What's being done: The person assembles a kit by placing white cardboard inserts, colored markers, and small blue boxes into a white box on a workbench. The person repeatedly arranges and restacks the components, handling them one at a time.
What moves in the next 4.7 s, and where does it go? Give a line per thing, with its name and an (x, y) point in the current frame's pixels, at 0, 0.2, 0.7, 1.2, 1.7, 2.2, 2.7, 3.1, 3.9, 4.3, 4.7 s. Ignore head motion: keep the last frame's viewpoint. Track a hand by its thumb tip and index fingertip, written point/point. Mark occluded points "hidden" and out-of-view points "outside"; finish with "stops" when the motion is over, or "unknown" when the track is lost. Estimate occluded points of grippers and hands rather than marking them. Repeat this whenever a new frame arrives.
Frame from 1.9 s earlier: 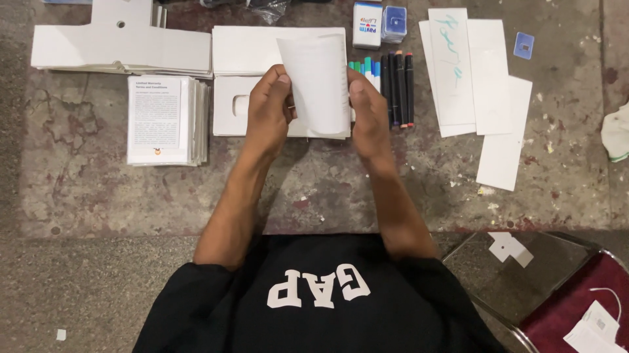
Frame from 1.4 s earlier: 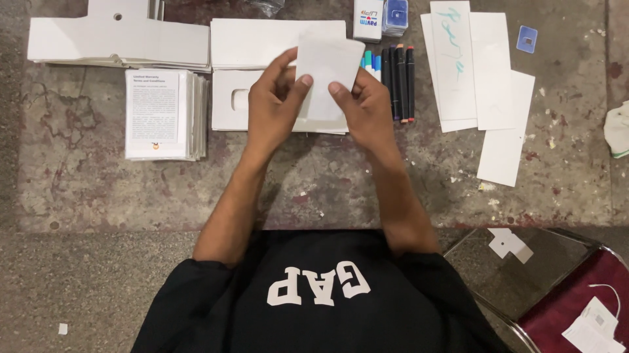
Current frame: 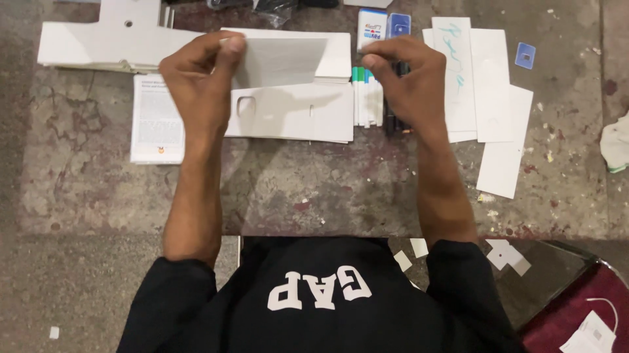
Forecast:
small white paper sheet: (282, 61) (301, 71) (235, 87) (167, 91) (160, 107) (167, 100) (177, 109) (175, 106) (187, 107) (172, 99) (168, 114)
left hand: (239, 42)/(241, 37) (266, 49)/(266, 44) (182, 73)/(180, 70) (127, 113)/(127, 116) (138, 126)/(111, 125) (203, 118)/(129, 88) (185, 98)/(131, 90) (172, 101)/(163, 93) (188, 113)/(170, 90) (155, 95)/(131, 84) (117, 160)/(115, 137)
right hand: (364, 57)/(367, 42) (339, 65)/(344, 39) (259, 54)/(254, 49) (158, 50)/(170, 47) (138, 71)/(124, 58) (188, 76)/(180, 61) (203, 136)/(217, 98) (183, 147)/(211, 105) (177, 147)/(206, 101) (183, 153)/(210, 105) (199, 67)/(208, 61)

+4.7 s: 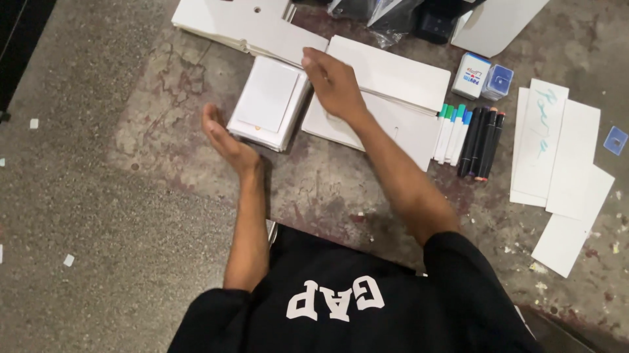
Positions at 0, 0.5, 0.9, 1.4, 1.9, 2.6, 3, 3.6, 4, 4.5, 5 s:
white cardboard strip with green writing: (542, 139) (542, 139) (542, 139) (542, 139) (542, 139) (528, 132) (549, 139) (572, 151) (531, 135) (410, 151) (388, 150)
plain white cardboard strip: (573, 160) (573, 160) (573, 160) (573, 160) (573, 160) (573, 160) (601, 167) (628, 174) stops
left hand: (208, 123)/(207, 104) (204, 123)/(217, 102) (196, 119)/(212, 105) (217, 134)/(211, 112) (394, 120)/(386, 107) (449, 137)/(450, 127) (435, 135)/(434, 129) (439, 138)/(438, 133) (458, 157)/(457, 146) (414, 143)/(420, 145) (351, 109)/(346, 99)
right hand: (305, 61)/(310, 58) (266, 47)/(292, 83) (274, 52)/(277, 50) (368, 68)/(364, 63) (462, 121)/(460, 111) (512, 165)/(536, 158) (532, 163)/(571, 161) (575, 164)/(583, 163) (546, 167)/(548, 154) (429, 185)/(433, 166) (447, 188)/(447, 177)

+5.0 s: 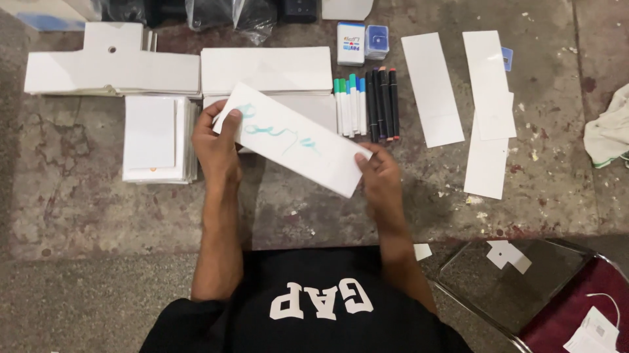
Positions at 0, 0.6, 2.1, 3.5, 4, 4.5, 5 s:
white cardboard strip with green writing: (292, 139) (268, 71) (262, 67) (285, 62) (285, 62) (285, 62) hidden
plain white cardboard strip: (432, 90) (432, 90) (432, 90) (432, 90) (433, 93) (406, 80) (305, 55)
left hand: (236, 114)/(231, 105) (185, 80)/(183, 64) (231, 94)/(212, 70) (275, 70)/(262, 51) (389, 57)/(386, 40) (392, 47)/(379, 32) (229, 43)/(221, 31)
right hand: (357, 156)/(357, 145) (351, 76)/(356, 70) (326, 87)/(329, 75) (393, 82)/(397, 73) (418, 106)/(460, 93) (420, 93)/(417, 86) (375, 49)/(375, 39)

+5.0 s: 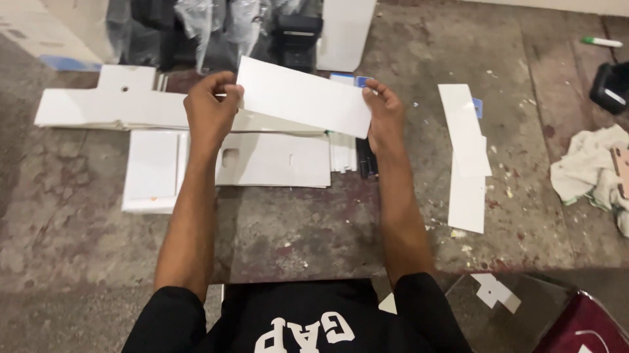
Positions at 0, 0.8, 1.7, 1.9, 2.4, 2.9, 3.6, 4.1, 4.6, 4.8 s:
plain white cardboard strip: (304, 97) (260, 106) (265, 112) (266, 113) (267, 113) (262, 118) stops
bunch of black markers: (366, 159) (366, 159) (366, 159) (366, 159) (366, 159) (366, 159) (369, 140) (367, 134) (368, 137) (370, 139)
left hand: (237, 86)/(230, 76) (214, 110)/(200, 108) (226, 121)/(211, 117) (227, 122)/(211, 118) (229, 122)/(213, 120) (245, 126)/(231, 108) (282, 199)/(274, 149) (294, 185)/(276, 150) (308, 183)/(301, 164) (320, 188)/(313, 168)
right hand: (365, 92)/(365, 84) (325, 100)/(328, 84) (323, 105)/(325, 99) (323, 106)/(325, 99) (323, 108)/(325, 100) (330, 113)/(332, 103) (364, 153)/(382, 131) (361, 149)/(384, 134) (365, 154)/(385, 139) (362, 154)/(377, 142)

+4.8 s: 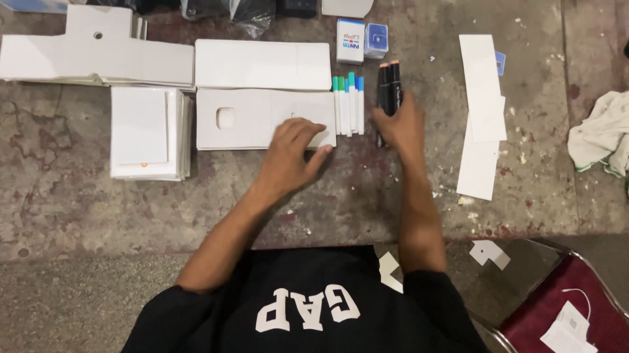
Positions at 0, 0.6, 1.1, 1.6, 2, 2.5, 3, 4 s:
bunch of black markers: (389, 93) (322, 145) (335, 158) (326, 147) (291, 110) (279, 111) (269, 112) (267, 134)
bunch of white pens with green and blue caps: (348, 104) (348, 104) (348, 104) (348, 104) (348, 104) (349, 92) (356, 82) (316, 120)
left hand: (329, 148)/(322, 124) (351, 156)/(344, 132) (356, 169)/(347, 141) (348, 155)/(342, 145) (308, 97)/(305, 95) (287, 92)/(287, 96) (280, 95)/(278, 97) (281, 118)/(279, 116)
right hand: (376, 108)/(394, 96) (307, 166)/(326, 133) (323, 169)/(335, 142) (323, 172)/(334, 139) (331, 161)/(329, 134) (339, 102)/(362, 67) (352, 97)/(368, 77) (304, 120)/(303, 102)

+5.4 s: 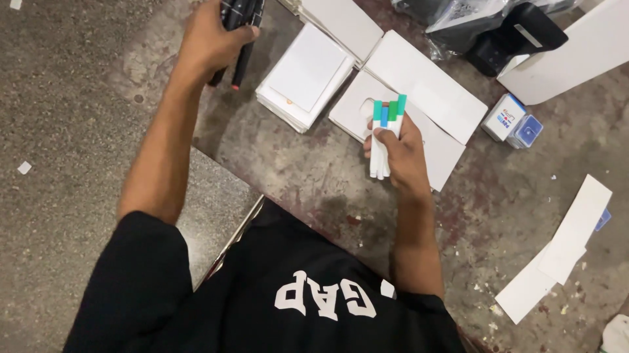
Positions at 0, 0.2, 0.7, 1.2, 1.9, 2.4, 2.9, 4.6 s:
bunch of black markers: (237, 34) (252, 25) (260, 38) (264, 43) (262, 44) (255, 42) (260, 43) (265, 35)
bunch of white pens with green and blue caps: (384, 135) (387, 134) (395, 130) (393, 131) (395, 131) (405, 132) (403, 134) (391, 75)
left hand: (254, 35)/(239, 12) (260, 33)/outside (270, 48)/(249, 30) (275, 47)/(258, 23) (266, 44)/(253, 12) (254, 32)/(233, 8) (262, 34)/(244, 3) (252, 9)/(249, 1)
right hand: (379, 131)/(379, 109) (382, 128)/(381, 108) (390, 127)/(390, 109) (390, 126)/(392, 108) (392, 127)/(394, 106) (402, 126)/(405, 104) (401, 128)/(405, 105) (387, 69)/(388, 49)

